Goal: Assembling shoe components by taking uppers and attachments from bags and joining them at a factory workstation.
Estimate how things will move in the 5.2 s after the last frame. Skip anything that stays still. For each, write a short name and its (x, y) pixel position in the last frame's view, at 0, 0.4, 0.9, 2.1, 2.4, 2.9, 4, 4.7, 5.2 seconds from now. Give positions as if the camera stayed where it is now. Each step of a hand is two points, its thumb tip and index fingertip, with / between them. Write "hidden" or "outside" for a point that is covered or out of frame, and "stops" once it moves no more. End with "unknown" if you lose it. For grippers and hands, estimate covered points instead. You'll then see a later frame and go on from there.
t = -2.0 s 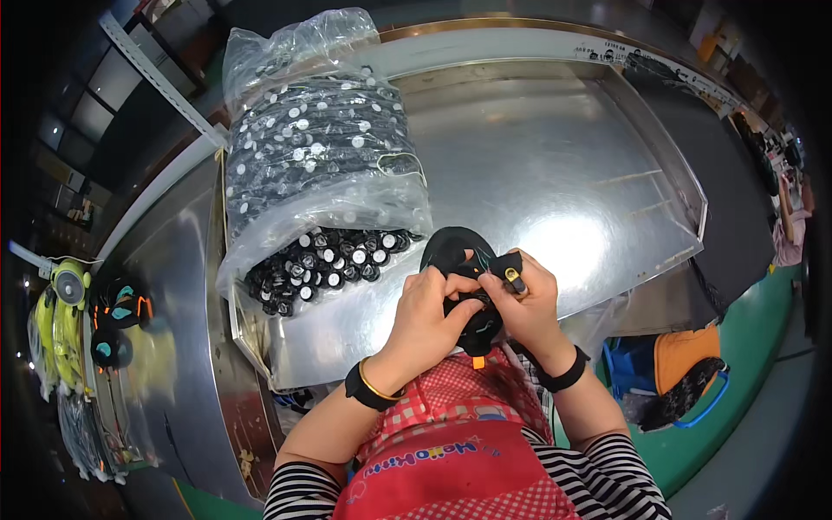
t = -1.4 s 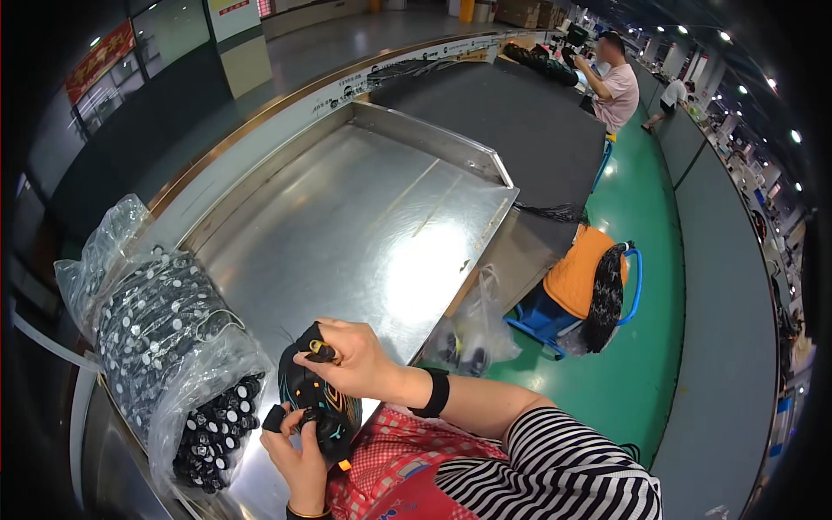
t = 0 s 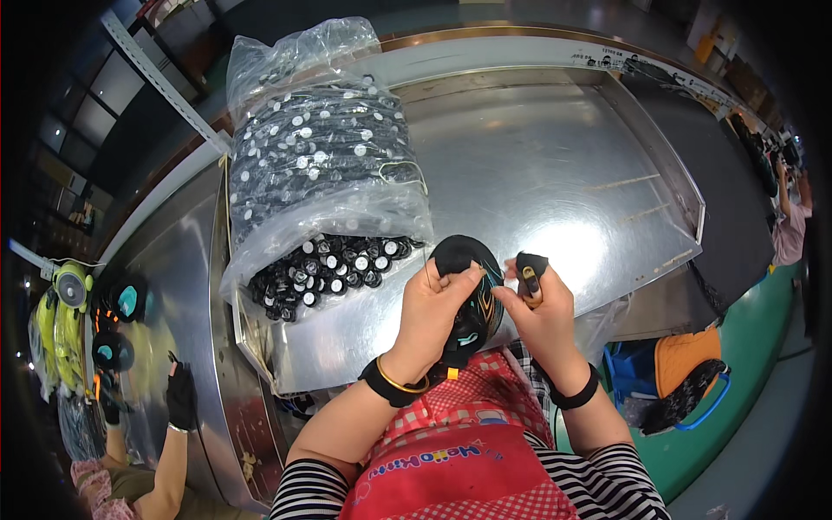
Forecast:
yellow and black thread snips: (529, 282) (511, 302) (523, 269) (538, 292) (524, 291) (514, 288) (520, 272) (538, 258) (515, 272)
left hand: (475, 271)/(477, 265) (487, 277)/(483, 279) (481, 289)/(484, 291) (480, 279)/(478, 279) (475, 276)/(477, 275) (490, 292)/(475, 302) (480, 293)/(481, 295) (486, 262)/(504, 274) (489, 278)/(496, 306)
right hand: (500, 288)/(510, 269) (516, 298)/(519, 283) (532, 271)/(533, 263) (502, 286)/(507, 280) (499, 293)/(506, 283) (524, 293)/(520, 281) (529, 282)/(527, 272) (527, 256)/(529, 240) (502, 265)/(512, 241)

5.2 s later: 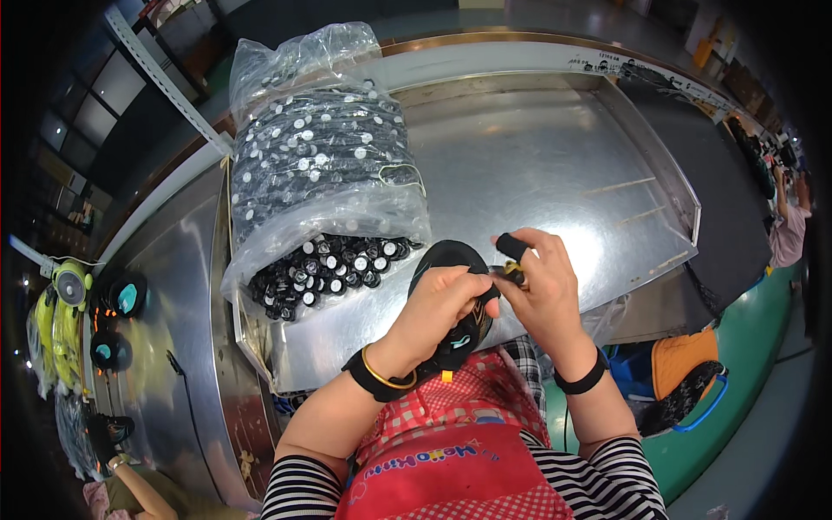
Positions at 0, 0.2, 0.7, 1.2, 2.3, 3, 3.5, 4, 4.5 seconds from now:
black shoe upper with teal and orange stripes: (459, 302) (454, 302) (453, 300) (453, 301) (482, 284) (461, 302) (452, 317) (429, 301) hidden
yellow and black thread snips: (511, 272) (528, 282) (504, 302) (515, 303) (499, 320) (515, 305) (512, 335) (463, 373) (519, 340)
left hand: (485, 277)/(493, 304) (473, 286)/(473, 315) (485, 303)/(483, 329) (484, 286)/(487, 314) (453, 265)/(454, 259) (467, 286)/(472, 284) (437, 329)/(453, 323) (380, 321)/(392, 303) (133, 291)/(132, 283)
right hand: (498, 265)/(508, 241) (499, 290)/(498, 270) (519, 283)/(492, 289) (515, 292)/(498, 296) (470, 315)/(478, 302) (487, 298)/(491, 272) (486, 337)/(482, 319) (460, 365)/(478, 346) (515, 331)/(537, 341)

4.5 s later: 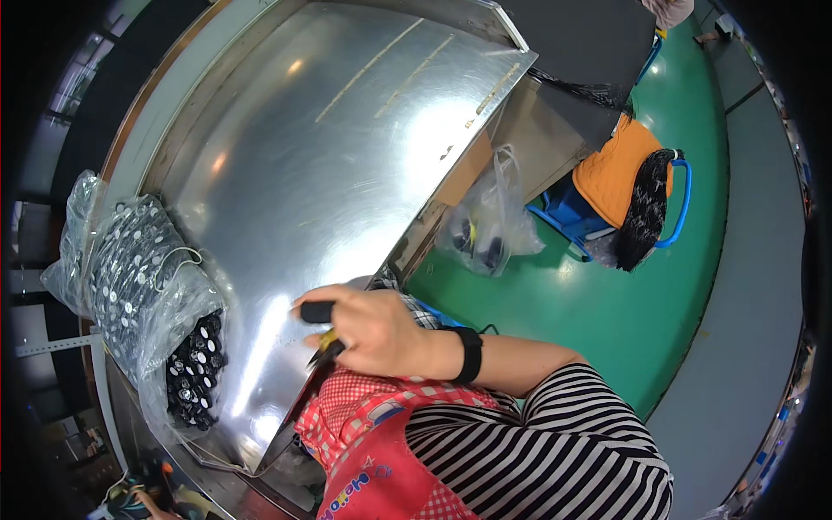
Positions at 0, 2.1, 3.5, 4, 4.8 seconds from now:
yellow and black thread snips: (326, 347) hidden hidden hidden (367, 209)
translucent plastic bag with handles: hidden hidden (269, 227) (217, 281) (208, 304)
neon yellow and black shoe upper: hidden (398, 387) hidden (289, 244) (281, 243)
left hand: (138, 481)/(136, 475) (368, 341)/(300, 231) (287, 211)/(280, 201) (220, 235)/(222, 218) (192, 294)/(201, 251)

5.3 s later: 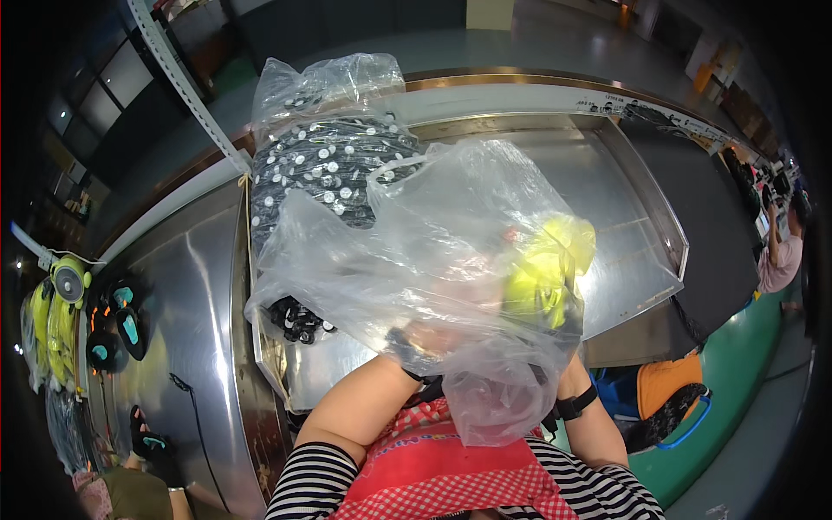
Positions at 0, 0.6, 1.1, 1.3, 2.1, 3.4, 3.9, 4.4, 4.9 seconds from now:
translucent plastic bag with handles: (435, 273) (438, 272) (439, 283) (430, 277) (528, 254) (615, 137) (603, 156) (580, 192) (554, 168)
neon yellow and black shoe upper: (543, 279) (542, 272) (549, 291) (551, 309) (511, 298) (564, 237) (560, 191) (554, 145) (559, 152)
left hand: (467, 279)/(480, 257) (469, 289)/(481, 267) (477, 319)/(489, 295) (473, 318)/(485, 294) (435, 388)/(453, 366) (499, 240)/(497, 225) (564, 279)/(555, 285) (556, 255)/(545, 253) (560, 229)/(548, 219)
right hand: (555, 285)/(536, 280) (548, 294)/(537, 283) (555, 296)/(538, 289) (543, 302)/(527, 295) (728, 182)/(718, 175) unknown

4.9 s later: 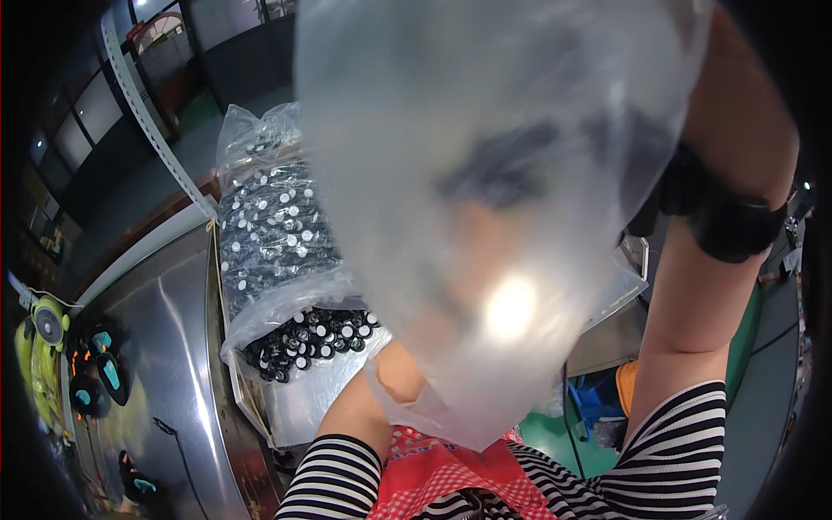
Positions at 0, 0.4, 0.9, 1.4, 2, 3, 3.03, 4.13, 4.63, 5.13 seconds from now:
yellow and black thread snips: hidden hidden hidden hidden hidden hidden hidden (444, 384) (419, 382) (555, 289)
translucent plastic bag with handles: (487, 195) (368, 192) (545, 136) (586, 262) (623, 292) (427, 426) (418, 424) (447, 418) stops
neon yellow and black shoe upper: (501, 175) (491, 201) (474, 242) (416, 216) (453, 349) (456, 342) (456, 342) (452, 344) (461, 364) (455, 345)
neon yellow and black shoe upper: hidden hidden hidden (415, 283) (464, 296) (469, 291) (469, 291) (457, 307) (460, 332) (546, 254)
left hand: (507, 249)/(495, 241) (501, 245)/(487, 233) (465, 259)/(463, 242) (371, 241)/(376, 212) (418, 320)/(429, 313) (380, 430)/(386, 418) (371, 435)/(371, 425) (409, 360)/(400, 332) (411, 324)/(418, 306) (444, 385)/(446, 361)
right hand: (694, 54)/(691, 22) (616, 51)/outside (707, 114)/(707, 87) (711, 252)/(707, 256) (744, 266)/(746, 256) (500, 428)/(499, 414) (483, 444)/(481, 431) (457, 378)/(456, 371) (426, 386)/(428, 364) (541, 288)/(546, 274)

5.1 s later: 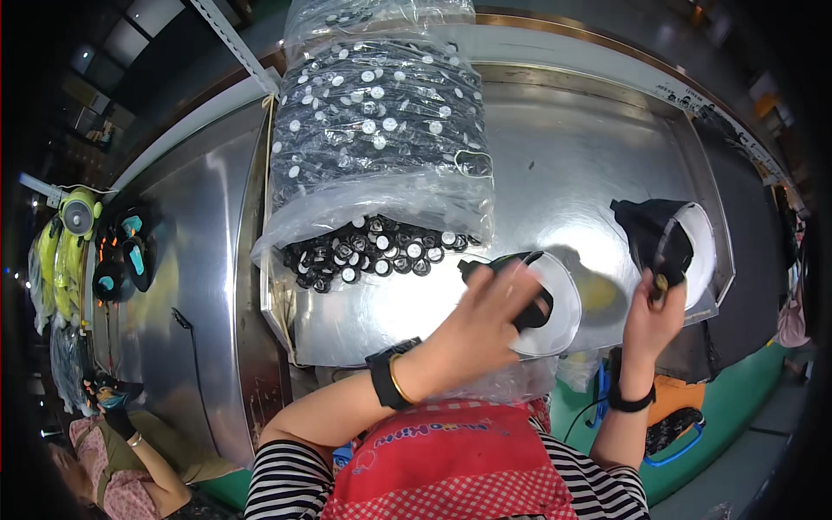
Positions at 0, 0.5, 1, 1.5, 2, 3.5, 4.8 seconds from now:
yellow and black thread snips: (659, 287) (659, 307) (508, 341) (530, 331) (507, 321) (516, 322) (546, 344)
neon yellow and black shoe upper: (533, 302) (523, 295) (503, 296) (495, 298) (505, 291) (502, 293) (494, 318)
neon yellow and black shoe upper: (670, 247) (600, 236) stops
round black lacing dial: hidden hidden hidden (446, 270) (458, 271) (497, 293) (493, 296)
left hand: (509, 346)/(521, 320) (503, 299)/(508, 291) (421, 258)/(409, 253) (434, 269)/(443, 255) (449, 271)/(459, 257) (488, 301)/(477, 258) (488, 296)/(499, 279)
right hand: (646, 278)/(657, 266) (649, 290)/(653, 282) (518, 336)/(510, 327) (496, 317)/(501, 310) (495, 312)/(511, 314) (497, 328)/(518, 322) (524, 322)/(539, 320)

